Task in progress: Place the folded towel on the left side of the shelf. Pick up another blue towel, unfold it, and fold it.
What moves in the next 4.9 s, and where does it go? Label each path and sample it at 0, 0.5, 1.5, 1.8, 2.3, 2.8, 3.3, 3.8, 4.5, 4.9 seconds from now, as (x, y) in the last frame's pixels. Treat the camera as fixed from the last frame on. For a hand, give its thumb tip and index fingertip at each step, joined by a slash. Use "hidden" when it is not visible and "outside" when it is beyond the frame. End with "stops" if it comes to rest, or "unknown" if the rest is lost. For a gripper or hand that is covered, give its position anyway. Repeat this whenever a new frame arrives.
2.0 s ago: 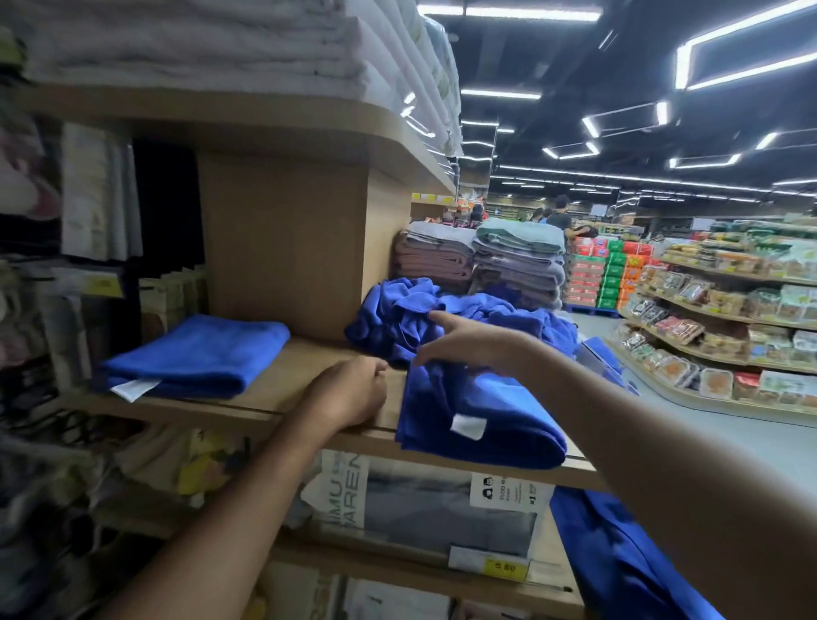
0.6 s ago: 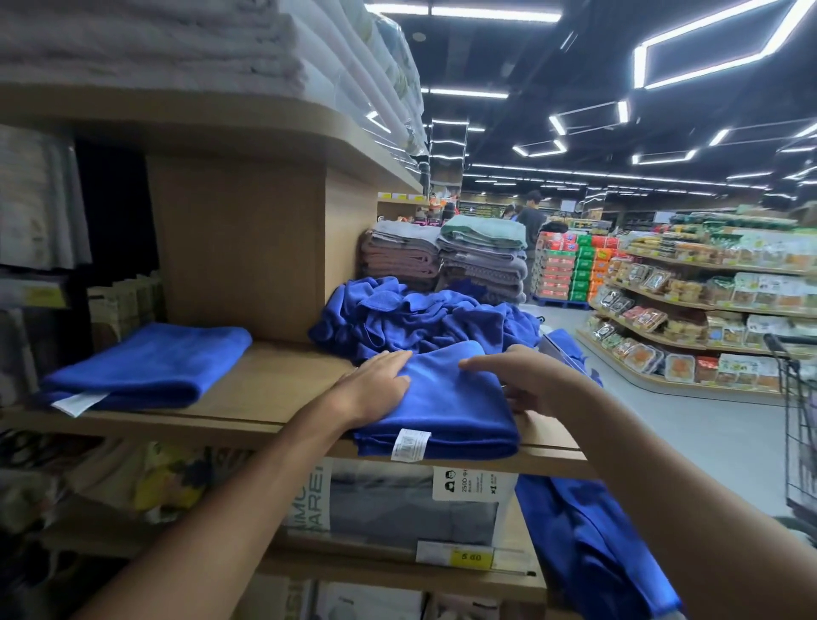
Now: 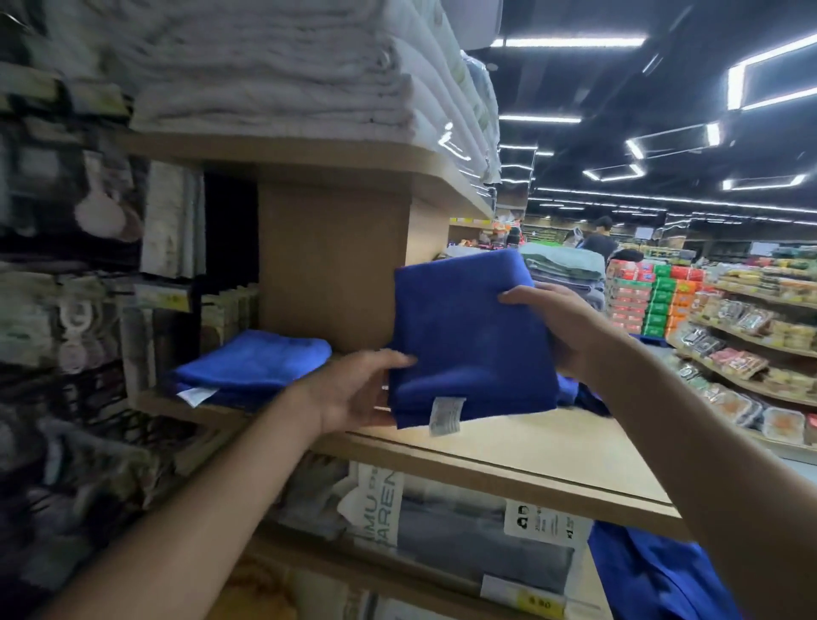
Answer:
blue towel: (472, 339) (281, 322) (255, 353) stops
blue towel: hidden hidden (481, 350) (487, 355) (493, 349) (483, 379) (501, 334) (461, 364) (507, 390) (500, 386)
left hand: (423, 363)/(428, 365) (233, 304)/(224, 308) (445, 334)/(457, 325) (468, 321)/(466, 317) (506, 310)/(510, 320) (486, 335)/(469, 333) (437, 303)/(444, 305) (459, 328)/(447, 331) (452, 299)/(456, 300) (472, 326)/(477, 329)
right hand: (495, 298)/(491, 295) (312, 299)/(330, 310) (520, 353)/(513, 348) (526, 352)/(523, 354) (518, 334)/(517, 308) (523, 328)/(531, 323) (619, 291)/(609, 290) (549, 322)/(547, 300) (573, 286)/(571, 325) (525, 313)/(520, 348)

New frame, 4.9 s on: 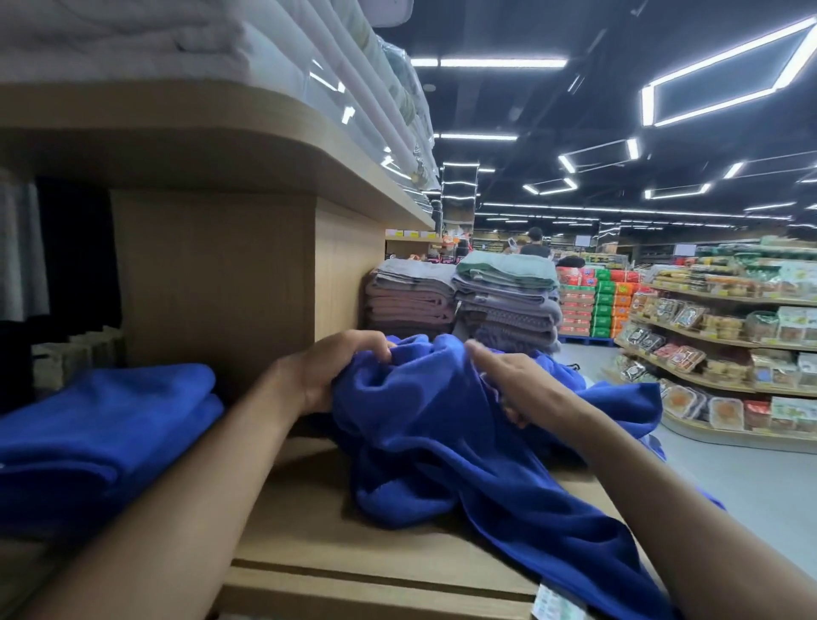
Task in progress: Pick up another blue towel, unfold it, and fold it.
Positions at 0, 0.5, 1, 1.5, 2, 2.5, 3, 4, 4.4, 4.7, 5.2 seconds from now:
blue towel: (440, 441) (434, 449) (412, 438) (418, 440) (452, 406) (460, 439) (456, 436) (463, 396) (480, 392) (457, 453) (459, 406)
left hand: (396, 362)/(403, 366) (444, 356)/(443, 357) (394, 327)/(416, 313) (416, 380)/(423, 390) (363, 296)/(366, 278) (390, 406)/(363, 414) (420, 378)/(446, 338) (389, 357)/(400, 355) (395, 363)/(416, 349) (397, 357)/(421, 356) (358, 304)/(380, 320)
right hand: (466, 337)/(464, 382) (465, 326)/(473, 340) (449, 350)/(445, 348) (550, 281)/(553, 286) (554, 294)/(554, 292) (537, 334)/(568, 286) (478, 345)/(476, 342) (380, 462)/(383, 451) (337, 463)/(407, 433) (393, 407)/(424, 427) (514, 317)/(508, 312)

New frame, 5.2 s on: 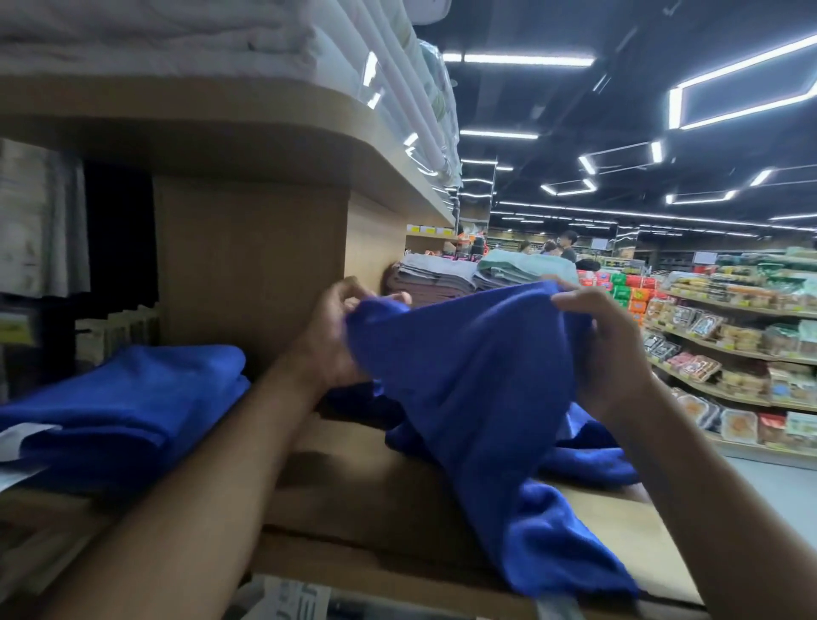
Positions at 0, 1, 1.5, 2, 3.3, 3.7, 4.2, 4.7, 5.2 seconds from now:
blue towel: (485, 396) (460, 471) (461, 473) (461, 470) (472, 459) (471, 461) (475, 457) (468, 433) (519, 368)
left hand: (390, 294)/(409, 311) (437, 357)/(415, 380) (418, 384)/(414, 377) (433, 381)/(435, 385) (447, 375)/(448, 352) (432, 352)/(444, 354) (466, 334)/(477, 336) (477, 291)/(484, 302) (552, 91)/(547, 116)
right hand: (544, 313)/(540, 308) (476, 466)/(483, 459) (475, 465)/(475, 460) (486, 415)/(481, 405) (479, 352)/(479, 347) (479, 349)/(481, 347) (478, 346)/(490, 342) (498, 330)/(498, 332) (603, 240)/(627, 247)

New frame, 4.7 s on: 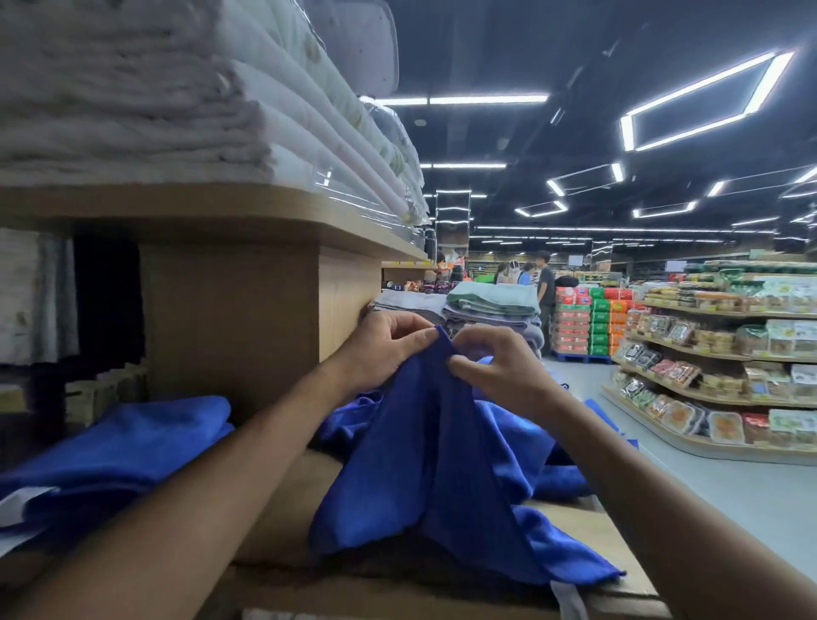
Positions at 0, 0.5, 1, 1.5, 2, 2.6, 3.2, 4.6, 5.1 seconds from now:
blue towel: (434, 460) (467, 398) (494, 384) (445, 394) (361, 581) (407, 537) (403, 445) (415, 535) (415, 575)
left hand: (433, 331)/(440, 341) (469, 171)/(470, 188) (437, 22)/(430, 48) outside (81, 171)/(75, 188) (248, 334)/(253, 350) (295, 282)/(298, 292) (274, 454)/(265, 456) (233, 453)/(241, 468)
right hand: (454, 364)/(454, 366) (522, 286)/(546, 289) (615, 286)/(596, 296) (743, 236)/(736, 301) (713, 376)/(642, 326) (577, 375)/(572, 383) (523, 307)/(524, 312) (528, 438)/(542, 452) (572, 476)/(568, 476)

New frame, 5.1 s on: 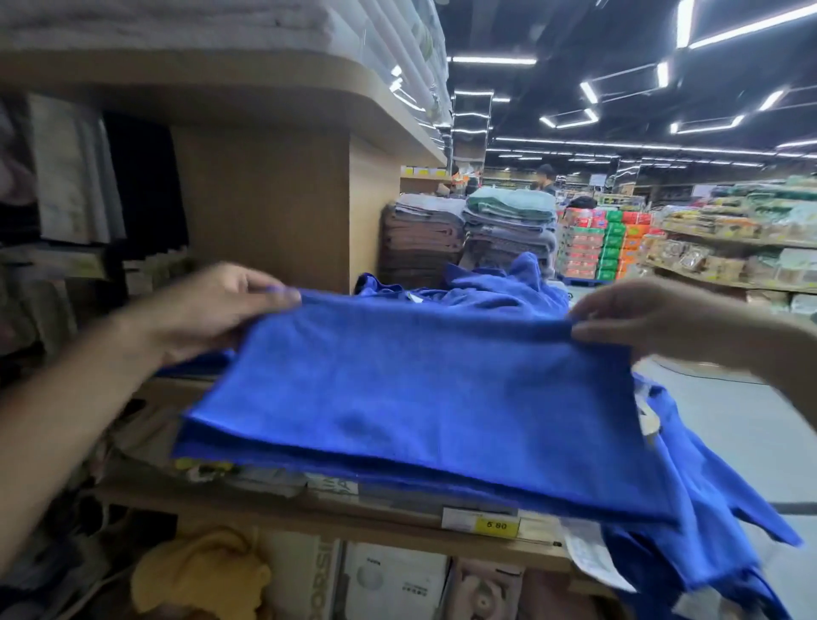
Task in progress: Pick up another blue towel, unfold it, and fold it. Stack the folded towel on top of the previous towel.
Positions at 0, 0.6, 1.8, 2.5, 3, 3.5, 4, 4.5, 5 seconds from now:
blue towel: (440, 396) (446, 401) (504, 396) (450, 423) (460, 405) (429, 330) (222, 225) (197, 288) (217, 295)
left hand: (297, 302)/(301, 318) (355, 328)/(359, 313) (476, 357)/(474, 360) (424, 336)/(441, 320) (427, 362)/(435, 340) (372, 319)/(373, 309) (149, 210)/(152, 214) (142, 274)/(149, 251) (206, 319)/(205, 290)
right hand: (570, 334)/(567, 337) (536, 359)/(549, 356) (500, 252)/(492, 247) (434, 389)/(440, 351) (497, 353)/(546, 387) (440, 272)/(449, 247) (265, 187)/(278, 205) (232, 270)/(247, 276) (324, 322)/(317, 321)

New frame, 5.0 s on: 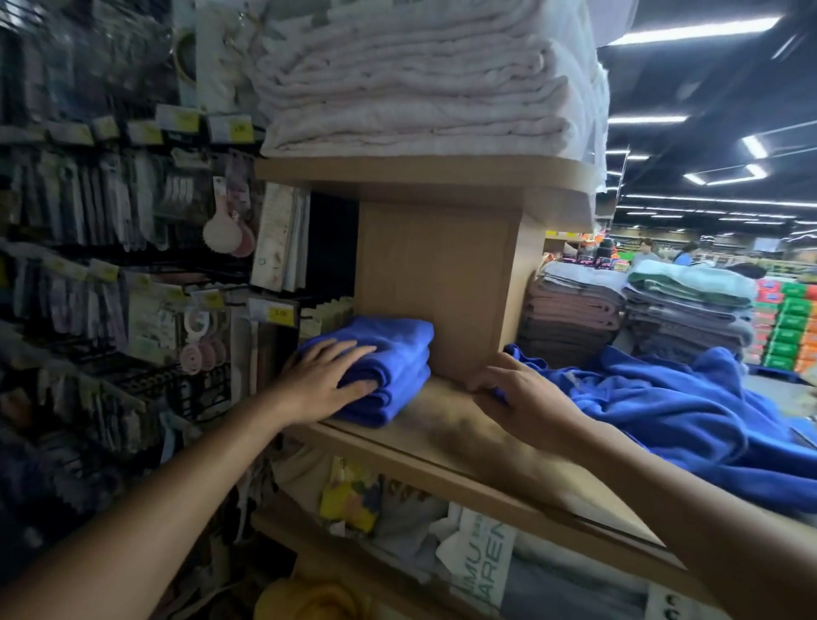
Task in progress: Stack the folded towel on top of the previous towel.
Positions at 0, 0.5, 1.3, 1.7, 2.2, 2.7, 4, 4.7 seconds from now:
blue towel: (664, 412) (642, 418) (646, 388) (651, 435) (640, 418) (640, 421) (668, 452) (660, 451)
left hand: (374, 379)/(370, 347) (548, 366)/(559, 357) (608, 329)/(601, 353) (597, 350)/(611, 352) (578, 313)/(588, 329) (606, 351)/(606, 370) (602, 291)/(596, 306) (604, 312)/(610, 352)
right hand: (478, 398)/(471, 395) (662, 397)/(690, 394) (640, 340)/(650, 334) (624, 384)/(620, 348) (665, 328)/(689, 288) (715, 336)/(762, 298) (686, 324)/(676, 325) (639, 348)/(637, 369)

